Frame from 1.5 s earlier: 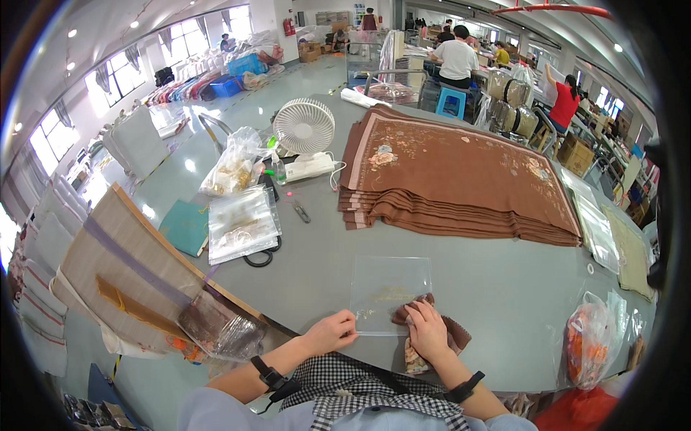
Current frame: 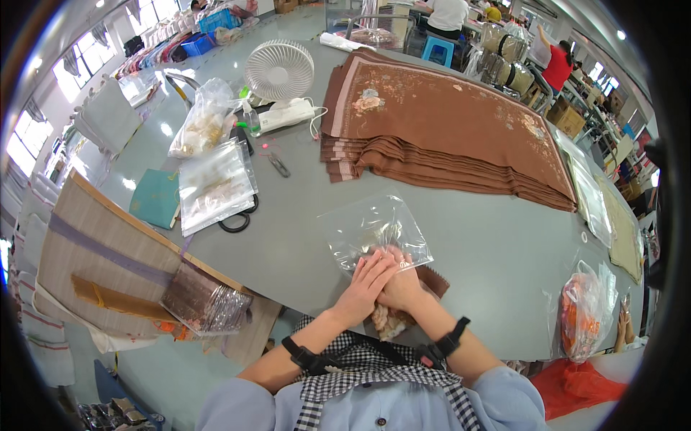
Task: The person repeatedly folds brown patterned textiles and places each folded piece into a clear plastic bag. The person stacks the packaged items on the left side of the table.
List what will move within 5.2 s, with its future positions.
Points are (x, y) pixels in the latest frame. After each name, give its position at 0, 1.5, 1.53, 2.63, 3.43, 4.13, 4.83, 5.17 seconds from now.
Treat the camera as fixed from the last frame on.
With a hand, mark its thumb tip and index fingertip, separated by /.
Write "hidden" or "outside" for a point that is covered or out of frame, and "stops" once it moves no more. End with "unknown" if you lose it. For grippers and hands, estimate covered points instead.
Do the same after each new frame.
brown floral scarf: (408, 300) (375, 259) (373, 262) (340, 270) (335, 271) (210, 299) (183, 293) (183, 293)
clear plastic bag: (376, 235) (375, 262) (373, 264) (340, 270) (335, 271) (210, 299) (183, 293) (183, 293)
left hand: (377, 288)/(392, 266) (389, 325)/(393, 310) (392, 296)/(394, 274) (369, 306)/(362, 273) (303, 317)/(305, 323) (217, 329)/(216, 319) (266, 191)/(265, 176) (328, 129)/(329, 128)
right hand: (371, 277)/(370, 253) (379, 315)/(372, 287) (376, 317)/(370, 288) (404, 307)/(399, 287) (376, 319)/(376, 317) (290, 336)/(263, 286) (455, 264)/(449, 247) (471, 268)/(466, 254)

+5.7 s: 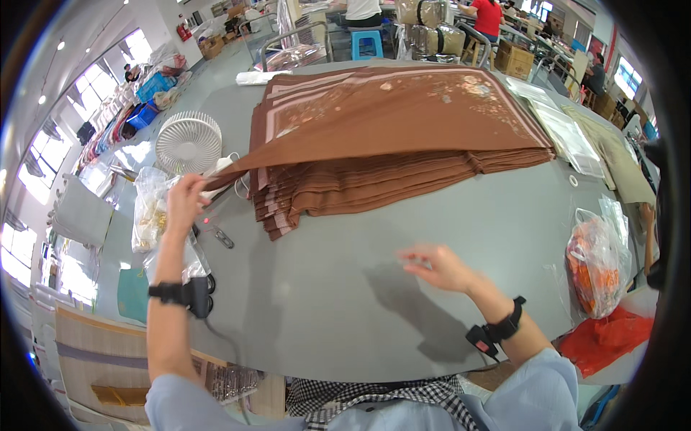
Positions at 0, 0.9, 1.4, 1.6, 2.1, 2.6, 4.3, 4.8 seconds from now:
brown floral scarf: (394, 121) (401, 201) (366, 202) (359, 133) (344, 235) (378, 320) (323, 183) (384, 136)
left hand: (201, 181)/(204, 181) (315, 364)/(315, 349) (131, 95)/(129, 95) (102, 52)/(103, 55) (82, 316)/(81, 304) (258, 398)/(259, 391) (32, 270)/(40, 252) (101, 59)/(108, 58)

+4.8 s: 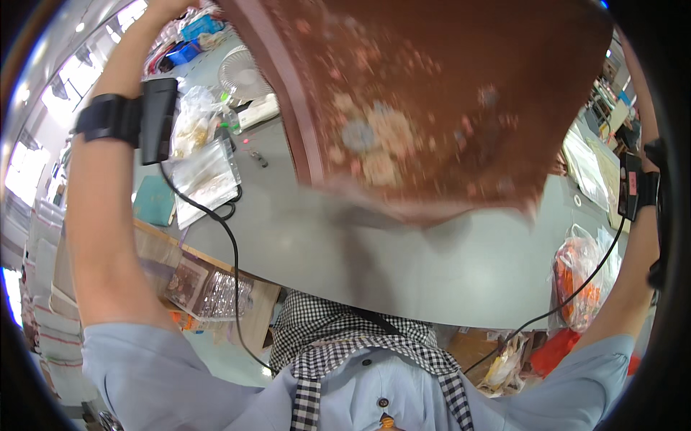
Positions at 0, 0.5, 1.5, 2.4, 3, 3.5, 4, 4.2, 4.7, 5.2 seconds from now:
brown floral scarf: (421, 97) (395, 106) (390, 246) (391, 244) (381, 245) (361, 246) (375, 237) (372, 240) (382, 259) (395, 262)
left hand: outside (94, 141)/(99, 126) (286, 259)/(282, 234) (288, 192)/(285, 180) (420, 293)/(423, 263) (295, 251)/(277, 243) (371, 244)/(363, 215) (407, 257)/(412, 237) (382, 292)/(373, 252) (310, 245)/(320, 238)

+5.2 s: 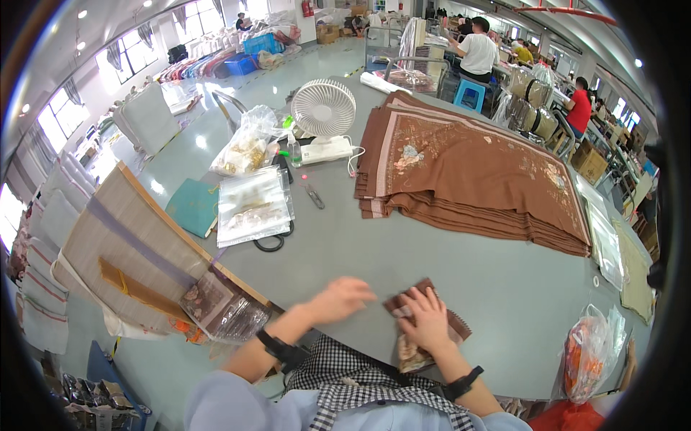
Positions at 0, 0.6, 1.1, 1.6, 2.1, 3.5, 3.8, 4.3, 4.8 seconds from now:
brown floral scarf: (426, 325) (453, 313) (439, 338) (427, 336) (413, 347) (380, 304) (382, 300) (379, 293) (369, 294)
clear plastic bag: (254, 207) (257, 200) (399, 291) (403, 282) (408, 283) (381, 300) (382, 300) (379, 293) (370, 295)
left hand: (351, 296)/(362, 291) (253, 210)/(249, 209) (408, 333)/(404, 329) (382, 315)/(378, 311) (377, 326)/(389, 302) (403, 387)/(412, 357) (397, 373)/(413, 351) (398, 314)/(400, 283) (392, 332)/(394, 300)
right hand: (401, 324)/(407, 299) (438, 302)/(439, 281) (422, 321)/(425, 303) (404, 331)/(401, 314) (399, 328)/(402, 312) (401, 339)/(390, 327) (390, 353)/(378, 329) (356, 360)/(352, 334) (407, 344)/(403, 328)

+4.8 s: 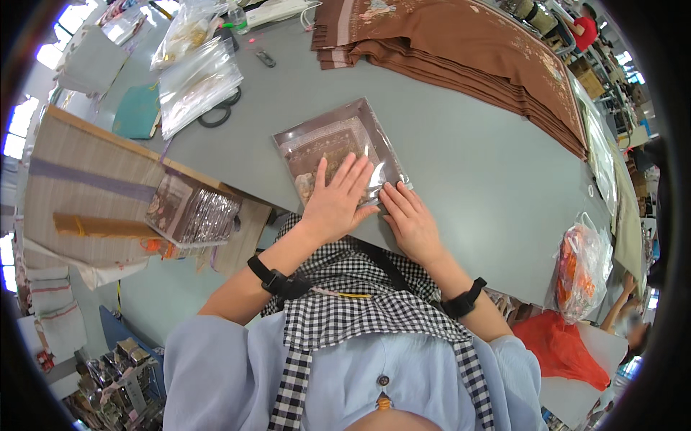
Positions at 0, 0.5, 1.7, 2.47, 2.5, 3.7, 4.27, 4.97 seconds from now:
brown floral scarf: (340, 159) (339, 172) (166, 202) hidden hidden (168, 206) stops
clear plastic bag: (340, 159) (339, 172) (166, 202) hidden hidden (168, 206) stops
brown floral scarf: (470, 38) (470, 38) (470, 38) (470, 38) (470, 38) (411, 73) (457, 75) (424, 50)
left hand: (370, 203)/(368, 163) (330, 234)/(334, 245) (148, 222)/(152, 224) (253, 83)/(252, 80) (283, 66)/(282, 62) (315, 177)/(322, 174) (279, 76)/(282, 82) unknown
right hand: (389, 219)/(383, 198) (346, 243)/(342, 237) (386, 212)/(382, 208) (594, 390)/outside (613, 347)/(562, 389) (437, 55)/(422, 42) unknown

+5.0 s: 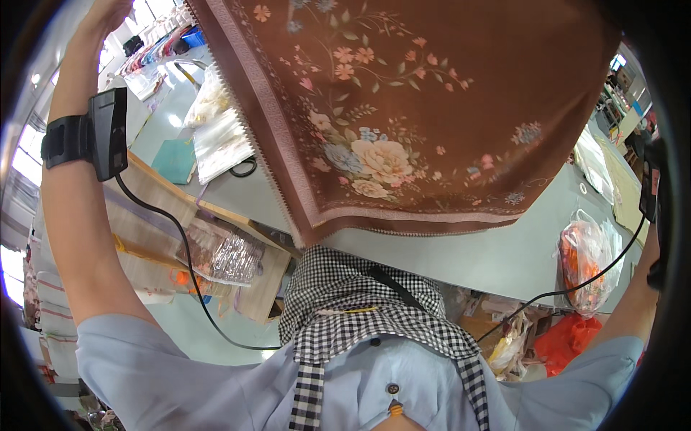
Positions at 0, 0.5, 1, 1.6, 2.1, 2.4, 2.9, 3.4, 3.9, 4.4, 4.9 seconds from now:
brown floral scarf: (405, 102) (416, 125) (427, 20) (400, 204) (396, 205) (400, 207) (398, 217) (401, 216) (378, 209) (373, 208) (395, 216)
left hand: outside (276, 7)/(267, 10) outside (260, 245)/(265, 230) (304, 176)/(300, 164) (287, 241)/(292, 226) (301, 150)/(304, 142) (441, 282)/(452, 248) (304, 199)/(288, 192) (336, 199)/(335, 179) (398, 202)/(404, 182)
right hand: (614, 93)/(614, 90) (574, 39)/(572, 40) unknown

